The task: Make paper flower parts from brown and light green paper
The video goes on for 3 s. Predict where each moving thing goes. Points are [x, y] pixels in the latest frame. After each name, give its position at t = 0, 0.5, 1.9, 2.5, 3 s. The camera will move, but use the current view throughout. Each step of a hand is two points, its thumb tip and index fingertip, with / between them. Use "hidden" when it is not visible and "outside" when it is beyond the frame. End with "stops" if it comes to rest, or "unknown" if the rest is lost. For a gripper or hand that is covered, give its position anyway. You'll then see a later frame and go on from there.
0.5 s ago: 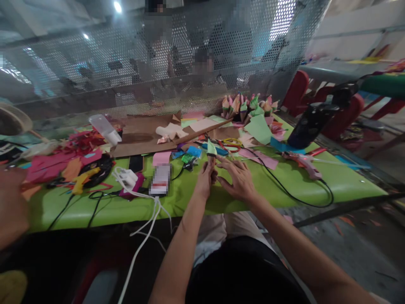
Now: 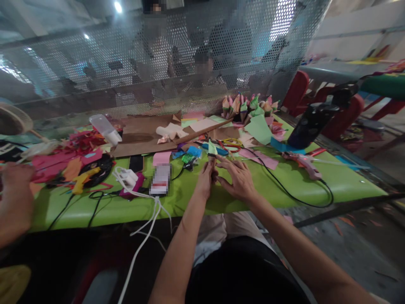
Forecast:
light green paper flower bud with brown base: [212, 152] [213, 152] [234, 155] [229, 155] [229, 157]
left hand: [215, 159]/[215, 165] [215, 159]/[213, 167] [224, 164]/[225, 168] [225, 170]/[223, 166] [225, 170]/[222, 168]
right hand: [218, 177]/[215, 168] [217, 177]/[214, 168] [224, 166]/[223, 162] stops

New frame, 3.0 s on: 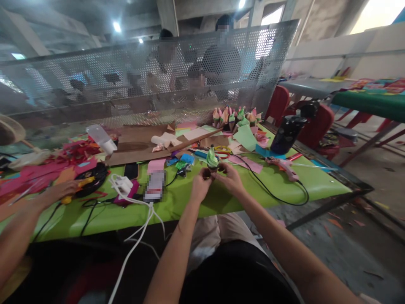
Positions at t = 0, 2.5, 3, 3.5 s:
light green paper flower bud with brown base: [212, 161] [233, 119] stops
left hand: [216, 175]/[213, 174] [220, 188]/[222, 179] [224, 186]/[224, 173] [207, 171]/[203, 186]
right hand: [212, 174]/[214, 169] [231, 124]/[234, 129] unknown

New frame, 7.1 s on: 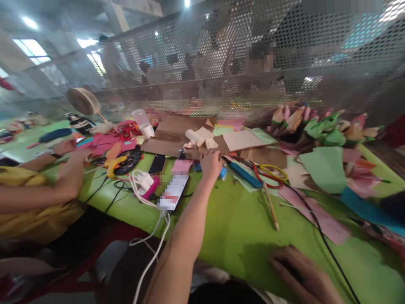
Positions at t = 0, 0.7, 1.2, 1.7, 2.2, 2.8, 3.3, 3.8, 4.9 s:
long brown paper strip: [247, 149] [249, 131] [232, 119] [236, 118] [250, 126] [241, 136] stops
small brown paper sheet: [267, 157] [267, 157] [256, 150] [268, 142] [272, 149] [238, 186] [244, 188] [255, 196] [258, 204]
left hand: [219, 158]/[221, 155] [216, 148]/[220, 145] [205, 146]/[208, 139] [211, 149]/[215, 139] [235, 146]/[238, 148] [233, 173]/[235, 170] [237, 183]/[245, 180] [254, 204]/[258, 194] [257, 204]/[261, 201]

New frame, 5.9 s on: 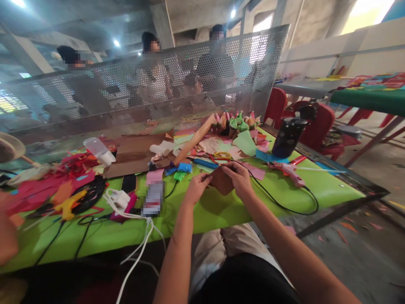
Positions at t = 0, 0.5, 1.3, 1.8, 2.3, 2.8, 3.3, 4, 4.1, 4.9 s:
small brown paper sheet: [221, 180] [220, 179] [214, 166] [214, 162] [209, 163] [213, 172] [211, 177] [205, 174] [206, 174] [210, 177]
left hand: [215, 177]/[216, 179] [211, 174]/[211, 177] [207, 173]/[207, 175] [209, 171]/[210, 173] [204, 171]/[206, 173] [206, 171]/[209, 170] [205, 171]/[204, 171] [200, 170]/[197, 168] [201, 170]/[197, 170] [210, 174]/[209, 171]
right hand: [222, 167]/[222, 169] [223, 166]/[223, 166] [223, 168]/[224, 169] [214, 172]/[216, 175] [227, 165]/[227, 168] [217, 173]/[218, 173] stops

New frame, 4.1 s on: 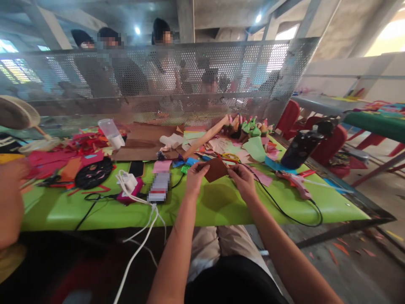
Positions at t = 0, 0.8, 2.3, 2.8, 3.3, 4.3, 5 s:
small brown paper sheet: [215, 170] [219, 174] hidden hidden [223, 180] [212, 171] [215, 170]
scissors with red and yellow handles: [228, 158] [228, 158] [228, 158] [228, 158] [229, 156] [230, 150] [249, 170]
left hand: [211, 166]/[207, 165] [220, 170]/[218, 167] unknown
right hand: [227, 170]/[228, 171] [228, 170]/[229, 170] [187, 183]/[178, 185] [179, 192]/[170, 197] [202, 163]/[198, 160] [237, 150]/[228, 139] [243, 177]/[234, 166]

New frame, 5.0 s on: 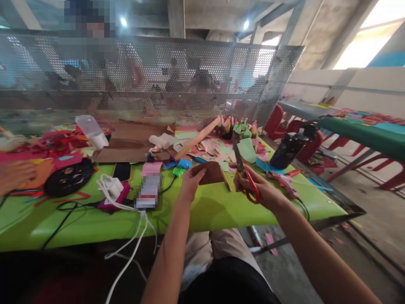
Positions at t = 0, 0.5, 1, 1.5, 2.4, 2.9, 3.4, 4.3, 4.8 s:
small brown paper sheet: [209, 173] [210, 174] [211, 175] [211, 176] [212, 177] [213, 180] [215, 183] [216, 187] [217, 190]
scissors with red and yellow handles: [244, 173] [244, 173] [240, 183] [237, 185] [240, 186] [247, 187] [253, 189] [261, 191] [261, 192]
left hand: [210, 170]/[207, 166] [211, 170]/[207, 167] [210, 170]/[208, 168] [211, 170]/[208, 168] [212, 171]/[210, 168] [215, 174]/[213, 171] [217, 176]/[217, 172] [220, 182]/[219, 179] [220, 185]/[220, 183]
right hand: [239, 180]/[228, 168] [236, 179]/[231, 166] [231, 187]/[225, 178] [229, 190]/[224, 184] [229, 192]/[226, 188] [234, 194]/[233, 189] [240, 198]/[238, 194] [248, 200]/[248, 194] [250, 203]/[246, 194]

